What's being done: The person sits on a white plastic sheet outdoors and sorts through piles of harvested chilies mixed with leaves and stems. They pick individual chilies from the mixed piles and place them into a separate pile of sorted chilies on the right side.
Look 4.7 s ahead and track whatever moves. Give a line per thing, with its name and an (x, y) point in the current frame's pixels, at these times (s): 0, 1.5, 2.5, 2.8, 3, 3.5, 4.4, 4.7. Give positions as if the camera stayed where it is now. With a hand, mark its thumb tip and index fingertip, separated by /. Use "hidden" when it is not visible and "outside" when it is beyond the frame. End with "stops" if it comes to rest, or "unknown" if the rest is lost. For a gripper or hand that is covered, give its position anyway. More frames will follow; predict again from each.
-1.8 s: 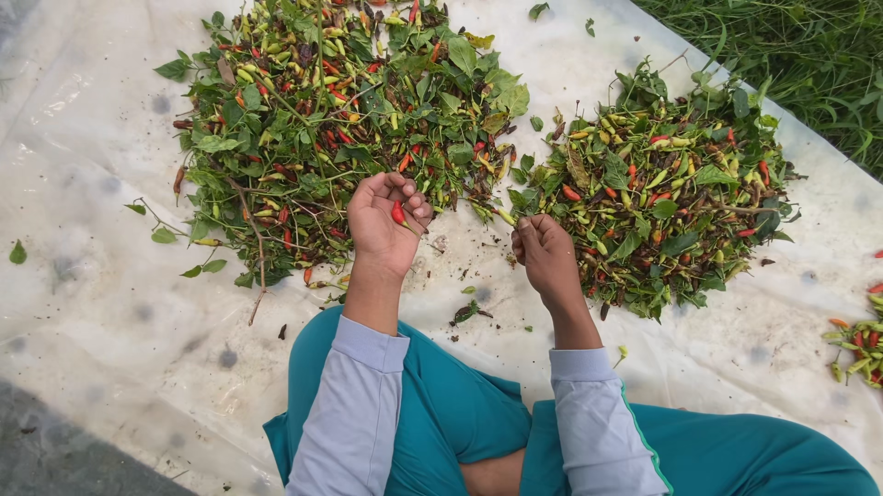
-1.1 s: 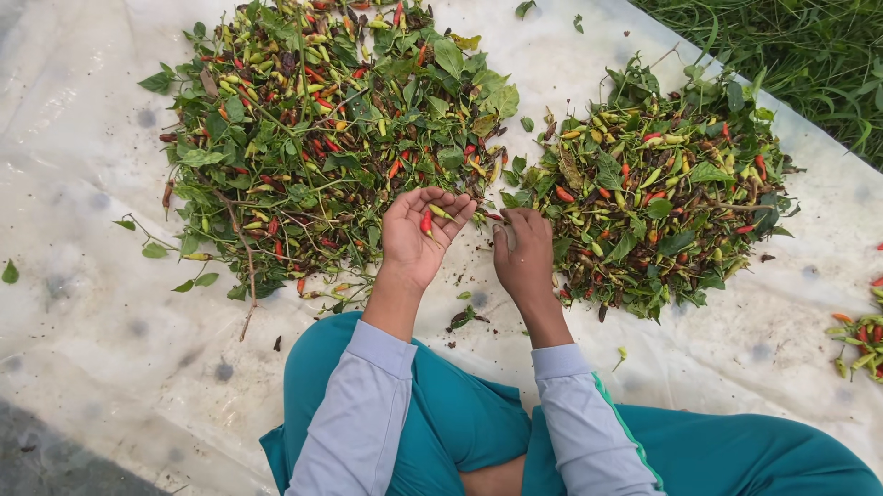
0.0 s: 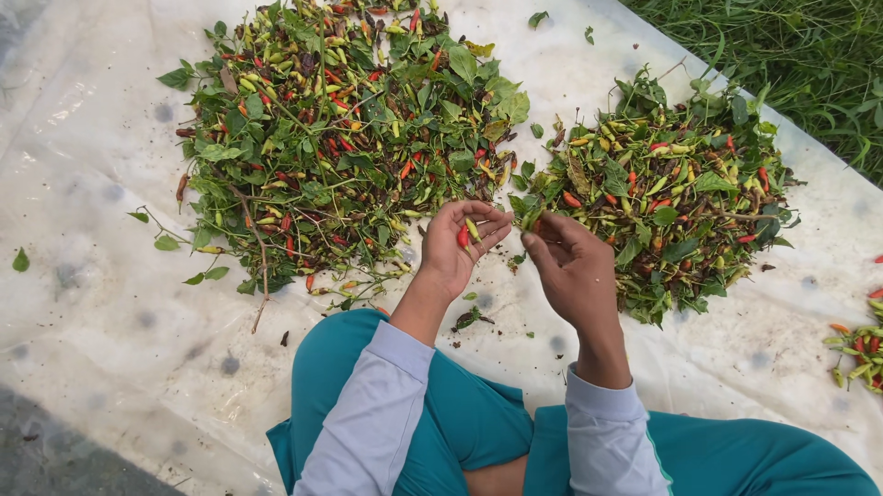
small bunch of red and green chilies: (468, 234) (476, 234) (464, 233) (408, 221) (386, 218) (311, 220) (316, 212) (319, 211)
left hand: (465, 201)/(486, 208) (455, 189)/(512, 193) (460, 193)/(495, 203) (385, 178)/(399, 195) (359, 179)/(369, 190) (280, 187)/(283, 196) (283, 181)/(291, 188) (288, 182)/(296, 187)
right hand: (527, 237)/(535, 217) (499, 241)/(505, 238) (462, 255)/(475, 236) (528, 231)/(536, 222) (508, 236)/(526, 225) (490, 240)/(480, 244) (453, 202)/(455, 197) (493, 215)/(494, 204)

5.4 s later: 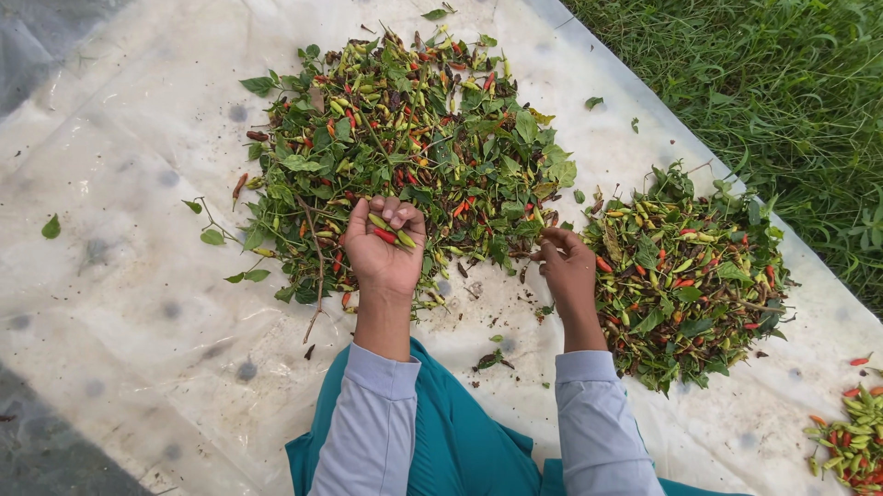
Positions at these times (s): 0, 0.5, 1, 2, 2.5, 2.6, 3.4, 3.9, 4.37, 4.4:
handful of green and red chilies: hidden hidden hidden hidden (493, 299) (490, 302) (489, 294) (488, 289) (520, 247) (515, 251)
right hand: (547, 243)/(544, 233) (546, 222)/(546, 238) (561, 228)/(567, 220) (454, 261)/(454, 251) (504, 292)/(497, 288) (502, 296)/(496, 288) (440, 271)/(444, 261) (491, 272)/(478, 270) (501, 243)/(503, 238) (495, 247)/(497, 246)

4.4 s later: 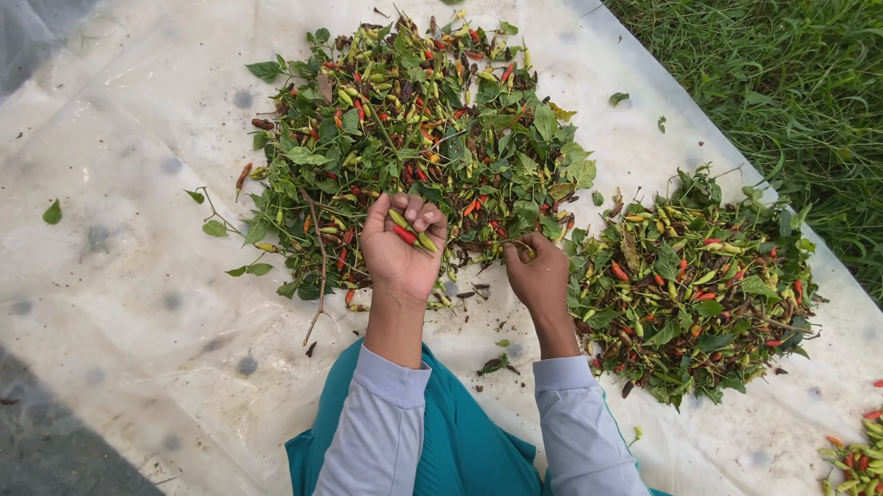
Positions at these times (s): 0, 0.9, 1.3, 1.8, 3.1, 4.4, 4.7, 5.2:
handful of green and red chilies: (527, 252) hidden hidden hidden hidden hidden (464, 282) (464, 303)
short red chili: hidden (494, 228) (526, 265) (557, 272) (479, 204) hidden hidden hidden
right hand: (507, 248)/(509, 246) (499, 242)/(499, 236) (542, 271)/(526, 278) (564, 282)/(553, 283) (471, 203)/(480, 208) (509, 254)/(499, 267) (451, 283)/(447, 275) (441, 313)/(461, 286)

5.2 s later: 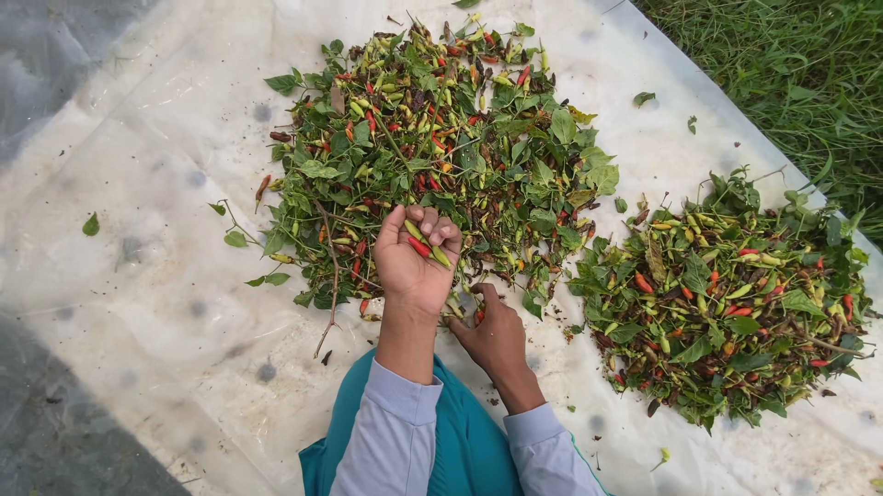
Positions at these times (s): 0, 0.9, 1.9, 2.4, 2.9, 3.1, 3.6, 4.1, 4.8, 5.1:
handful of green and red chilies: (479, 311) (464, 290) (507, 308) (497, 298) (510, 295) (516, 296) hidden hidden (508, 313) (519, 309)
right hand: (455, 321)/(475, 295) (449, 297)/(462, 291) (487, 307)/(499, 295) (484, 301)/(489, 293) (491, 292)/(494, 291) (500, 283)/(495, 287) (513, 293)/(515, 303) (511, 296)/(505, 289) (507, 304)/(504, 302) (508, 289)/(507, 285)

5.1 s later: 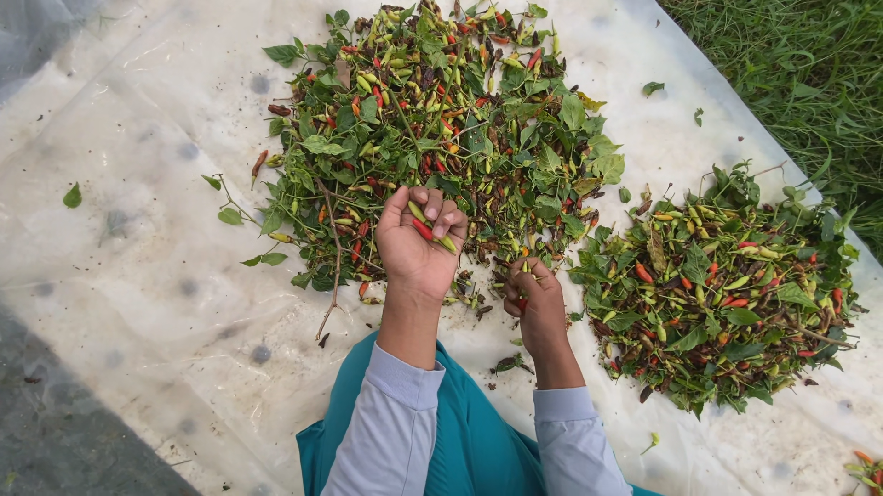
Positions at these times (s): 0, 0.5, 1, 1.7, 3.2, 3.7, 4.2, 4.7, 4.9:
small bunch of red and green chilies: (428, 227) (429, 229) (430, 230) (430, 228) outside hidden hidden hidden hidden
handful of green and red chilies: (523, 296) hidden hidden hidden outside outside hidden hidden hidden
left hand: (406, 189)/(419, 202) (408, 189)/(421, 202) (407, 189)/(420, 202) (408, 188)/(421, 201) outside outside (648, 434)/(652, 445) (600, 454)/(606, 476) (571, 452)/(579, 471)
right hand: (512, 275)/(511, 271) (435, 282)/(453, 284) (483, 311)/(486, 299) (516, 264)/(508, 266) outside outside outside (708, 415)/(705, 421) (759, 473)/(754, 490)

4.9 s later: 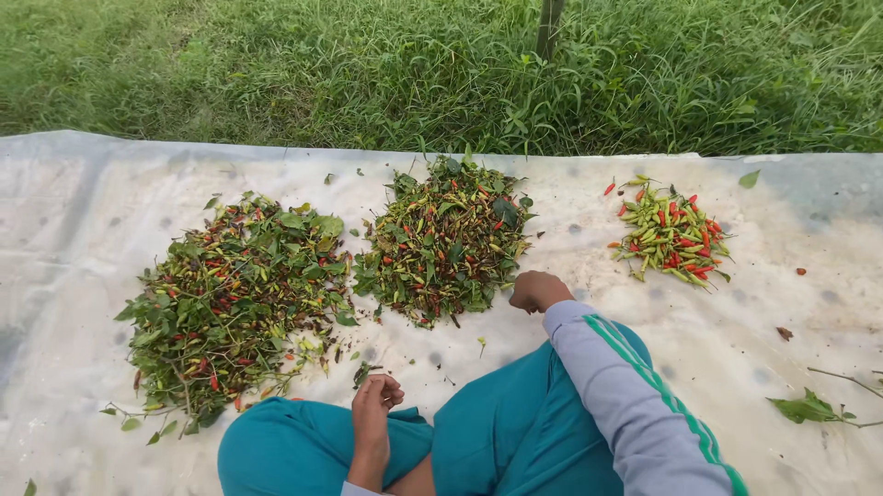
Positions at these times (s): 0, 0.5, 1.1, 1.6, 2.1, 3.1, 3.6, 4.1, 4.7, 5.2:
left hand: (380, 378)/(395, 385) (349, 398)/(359, 405) (344, 402)/(350, 409) (353, 398)/(359, 405) (369, 398)/(381, 407) (340, 345)/(339, 317) (262, 350)/(273, 360) (225, 326)/(238, 322) (211, 342)/(216, 337) (200, 344)/(206, 340)
right hand: (522, 300)/(528, 312) (557, 259)/(566, 275) (496, 306)/(500, 296) (489, 293)/(493, 302) (579, 209)/(579, 208) (472, 300)/(473, 289) (324, 375)/(324, 374) (264, 304)/(264, 312) (284, 325)/(273, 318) (311, 327)/(308, 309)

